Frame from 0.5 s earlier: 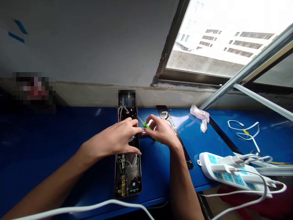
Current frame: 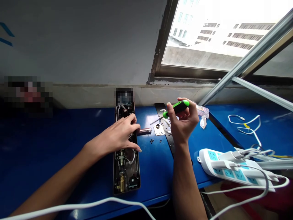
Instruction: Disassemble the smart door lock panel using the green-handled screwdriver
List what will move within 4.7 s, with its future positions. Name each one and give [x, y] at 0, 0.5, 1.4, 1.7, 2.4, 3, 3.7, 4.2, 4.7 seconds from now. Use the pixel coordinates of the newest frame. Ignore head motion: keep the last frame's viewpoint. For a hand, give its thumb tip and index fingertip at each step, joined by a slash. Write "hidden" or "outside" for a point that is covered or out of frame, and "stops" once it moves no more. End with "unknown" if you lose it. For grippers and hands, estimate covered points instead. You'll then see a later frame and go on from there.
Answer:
green-handled screwdriver: [173, 111] [170, 117] [167, 117] [167, 117] [176, 116] [186, 116] [183, 116] [187, 116] [160, 109]
open smart door lock panel: [126, 142] [131, 134] stops
small black screw: [161, 141] [161, 141] [161, 141] [161, 141] hidden hidden [164, 137] [162, 136] [144, 140]
left hand: [142, 152]/[136, 136] [144, 143]/[141, 128] [149, 148]/[149, 136] [149, 149]/[149, 136] [157, 141]/[153, 139] [164, 139]/[163, 140] [162, 139]/[162, 141] [162, 138]/[160, 140] [144, 142]/[139, 143]
right hand: [167, 106]/[176, 101] [162, 112]/[166, 107] [160, 113]/[164, 108] [161, 112]/[165, 108] [170, 108]/[177, 105] [182, 108]/[189, 107] [177, 110]/[185, 106] [181, 107]/[189, 105] [149, 103]/[160, 84]

